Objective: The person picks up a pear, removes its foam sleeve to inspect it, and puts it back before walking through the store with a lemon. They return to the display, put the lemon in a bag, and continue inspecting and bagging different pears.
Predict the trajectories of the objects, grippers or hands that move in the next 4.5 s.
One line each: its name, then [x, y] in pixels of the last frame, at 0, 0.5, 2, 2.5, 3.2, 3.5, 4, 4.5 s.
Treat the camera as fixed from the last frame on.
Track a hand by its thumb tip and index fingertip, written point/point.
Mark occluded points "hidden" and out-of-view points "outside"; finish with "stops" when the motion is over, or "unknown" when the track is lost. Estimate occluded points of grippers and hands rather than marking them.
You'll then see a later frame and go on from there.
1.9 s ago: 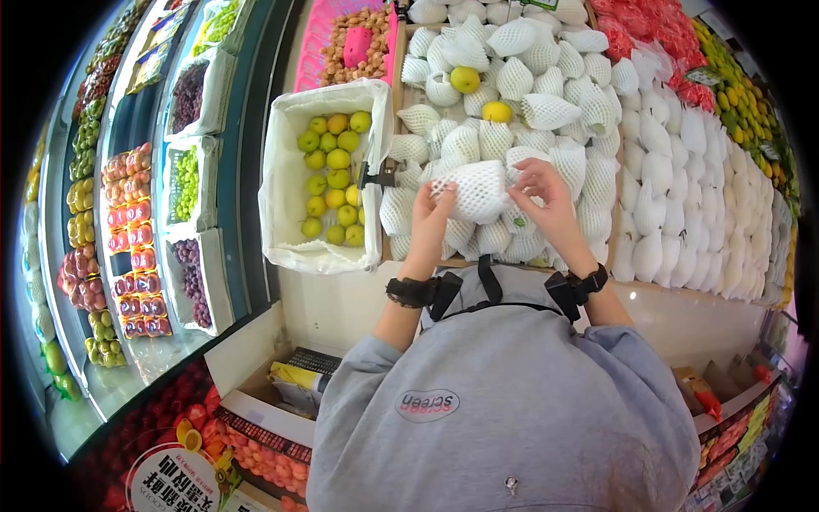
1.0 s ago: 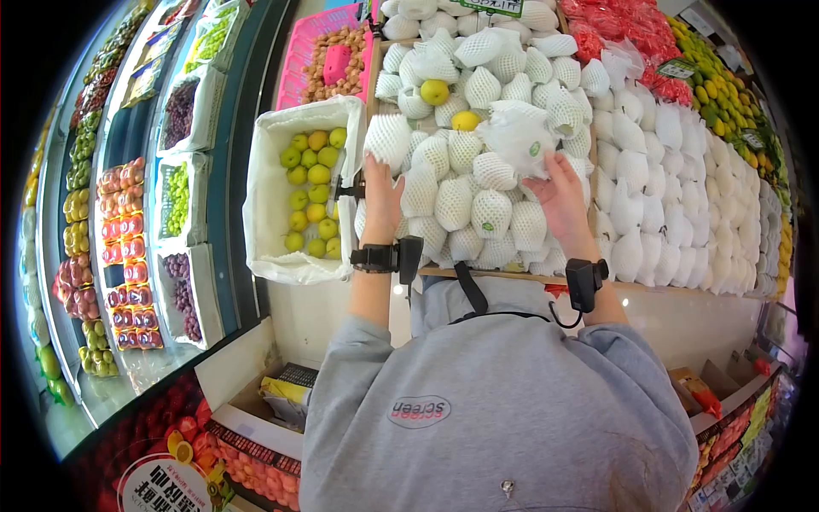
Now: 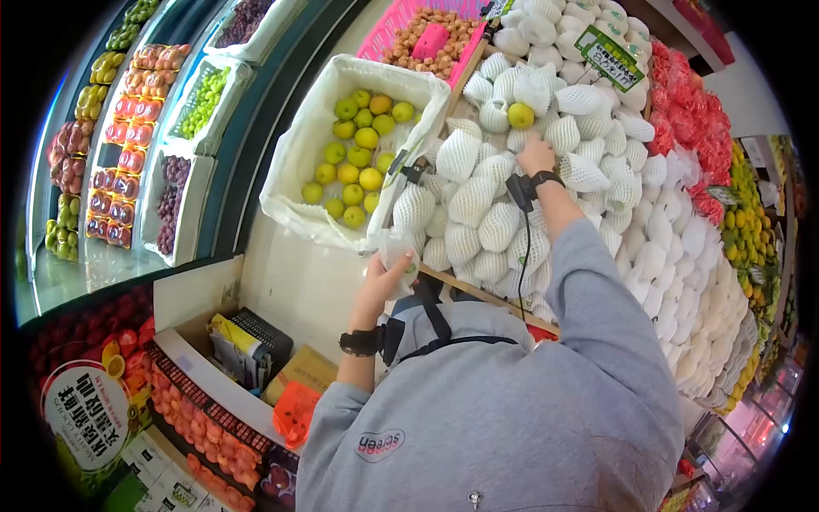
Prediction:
thin white wrapper with green logo: [398, 253] [454, 237] [416, 338] [253, 283] [151, 237] [144, 172] [220, 66] outside
yellow pear with dark bruise: [546, 172] [551, 190] [440, 301] [274, 284] [145, 210] [138, 155] [169, 73] outside
left hand: [409, 252]/[408, 249] [432, 214]/[448, 217] [438, 322]/[436, 279] [284, 306]/[272, 270] [142, 218]/[153, 205] [144, 157]/[140, 152] [167, 75]/[172, 76] outside
right hand: [521, 152]/[535, 141] [570, 186]/[546, 176] [423, 321]/[476, 289] [256, 331]/[271, 285] [153, 213]/[164, 195] [139, 172]/[150, 167] [217, 63]/[220, 68] outside

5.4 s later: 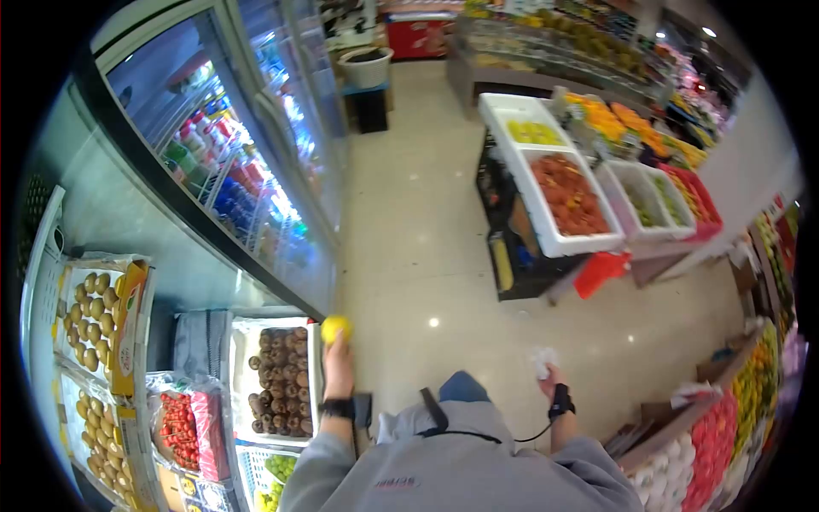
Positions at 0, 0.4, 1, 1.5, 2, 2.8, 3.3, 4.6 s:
thin white wrapper with green logo: [544, 362] [525, 199] [465, 157] [451, 104] [431, 80] [423, 103] [446, 108] [595, 343]
yellow pear with dark bruise: [335, 329] [379, 133] [345, 108] [361, 86] [337, 67] hidden hidden hidden
left hand: [339, 336]/[340, 328] [388, 140]/[366, 126] [350, 104]/[346, 113] [360, 82]/[363, 92] [342, 64]/[335, 70] [387, 92]/[385, 95] [442, 92]/[445, 99] [611, 361]/[587, 371]
right hand: [543, 363]/[541, 358] [528, 204]/[524, 203] [464, 155]/[465, 157] [451, 104]/[451, 104] [432, 79]/[433, 80] [420, 102]/[422, 105] [445, 108]/[444, 107] [367, 415]/[369, 427]

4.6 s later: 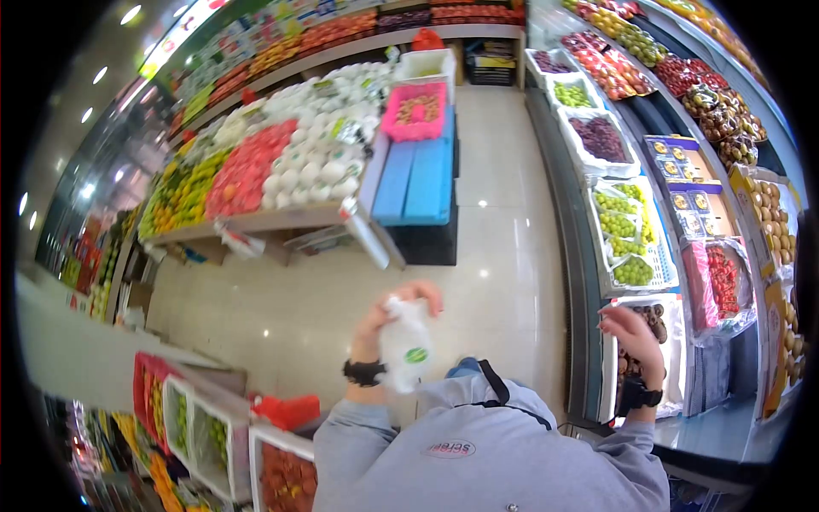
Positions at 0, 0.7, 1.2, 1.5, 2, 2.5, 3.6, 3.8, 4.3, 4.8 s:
thin white wrapper with green logo: [404, 343] [519, 60] [495, 41] [490, 12] outside hidden [360, 30] [355, 35] [367, 41] [389, 42]
left hand: [396, 314]/[422, 316] [512, 50]/[517, 61] [487, 38]/[489, 39] [486, 11]/[488, 12] outside outside [363, 31]/[360, 33] [358, 35]/[356, 38] [367, 39]/[369, 42] [389, 40]/[391, 43]
right hand: [611, 321]/[607, 310] [633, 46]/[631, 51] outside outside outside outside [356, 28]/[356, 31] [351, 34]/[349, 37] [348, 52]/[349, 55] [369, 89]/[365, 96]

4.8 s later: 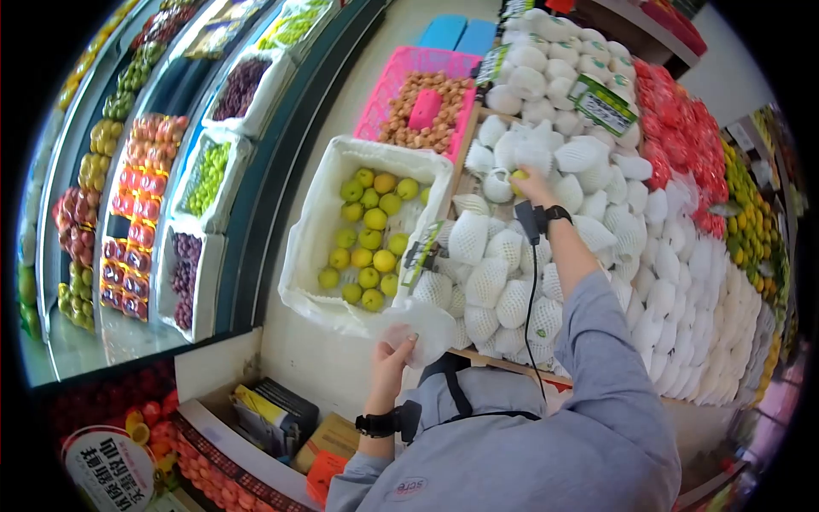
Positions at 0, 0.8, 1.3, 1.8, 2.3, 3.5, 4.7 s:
thin white wrapper with green logo: [416, 332] [475, 352] [567, 387] [569, 379] [581, 380] [621, 363] [609, 400]
green-yellow pear: [521, 182] [583, 278] [611, 355] [607, 378] [569, 382] [616, 364] [603, 401]
white foam net sleeve: [594, 234] [594, 234] [594, 234] [594, 234] [594, 234] [590, 236] [587, 396]
left hand: [410, 339]/[408, 327] [477, 341]/[481, 336] [575, 374]/[574, 371] [595, 371]/[596, 344] [555, 387]/[579, 362] [590, 244]/[576, 242] [590, 428]/[591, 419]
right hand: [510, 179]/[520, 169] [562, 311]/[595, 251] [599, 387]/[636, 335] [592, 407]/[628, 364] [628, 415]/[651, 361] [604, 372]/[626, 346] [617, 398]/[606, 384]

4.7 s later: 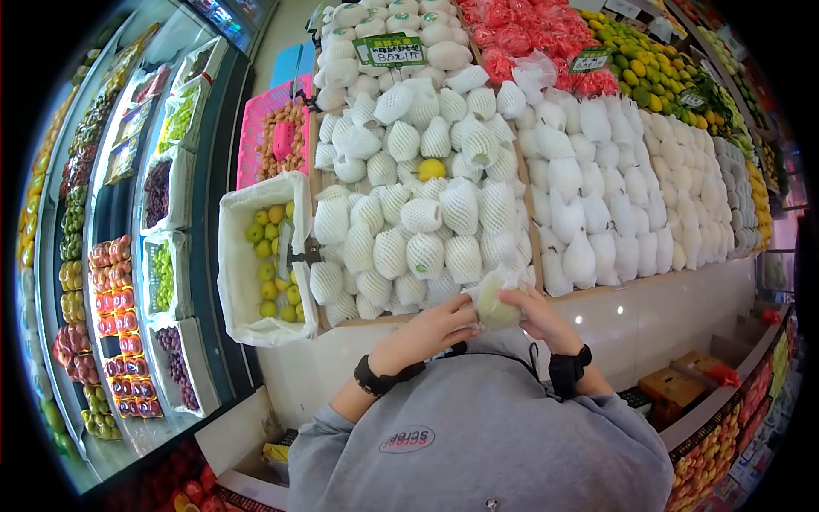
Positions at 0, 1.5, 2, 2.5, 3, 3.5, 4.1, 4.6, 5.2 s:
thin white wrapper with green logo: [498, 297] [460, 286] [422, 238] [445, 234] [400, 238] [403, 230] [363, 257] hidden hidden
green-yellow pear: [498, 302] [459, 303] [415, 270] [424, 272] [423, 258] [413, 256] [374, 280] [384, 254] [428, 266]
white foam net sleeve: [471, 303] [453, 324] [414, 280] [420, 280] [428, 262] [426, 262] [395, 290] [404, 262] [441, 276]
left hand: [477, 334]/[476, 325] [442, 290]/[456, 282] [394, 250]/[426, 245] [395, 248]/[423, 247] [401, 253]/[399, 236] [398, 259]/[380, 240] [351, 267]/[346, 260] [367, 210]/[360, 200] [366, 168]/[337, 161]
right hand: [500, 291]/[488, 283] [481, 290]/[476, 284] [437, 242]/[444, 242] [454, 222]/[450, 221] [439, 241]/[418, 240] [441, 236]/[409, 236] [394, 262]/[369, 267] [391, 241]/[383, 236] [439, 256]/[431, 251]

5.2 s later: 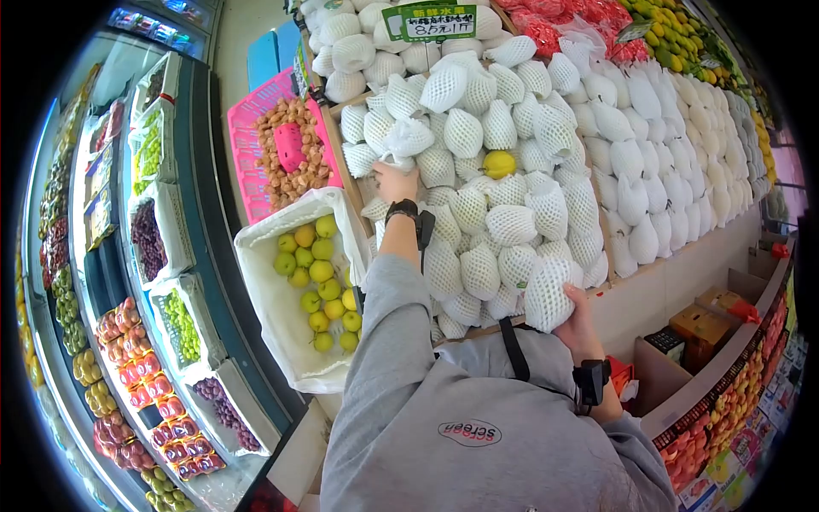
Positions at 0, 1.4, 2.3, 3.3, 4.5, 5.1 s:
green-yellow pear: [549, 294] [394, 256] [454, 274] [561, 319] [557, 322] [552, 312]
white foam net sleeve: [549, 294] [394, 256] [454, 274] [561, 319] [557, 322] [552, 312]
pear in white foam net: [398, 161] [393, 173] [404, 178] stops
left hand: [417, 169]/[377, 165] [390, 264]/[400, 247] [416, 281]/[463, 250] [560, 330]/[539, 288] [521, 321]/[565, 293] [530, 315]/[549, 278]
right hand: [565, 286]/[543, 274] [389, 157]/[411, 147] [494, 305]/[489, 256] [603, 338]/[603, 307] [576, 363]/[574, 290] [606, 288]/[579, 264]

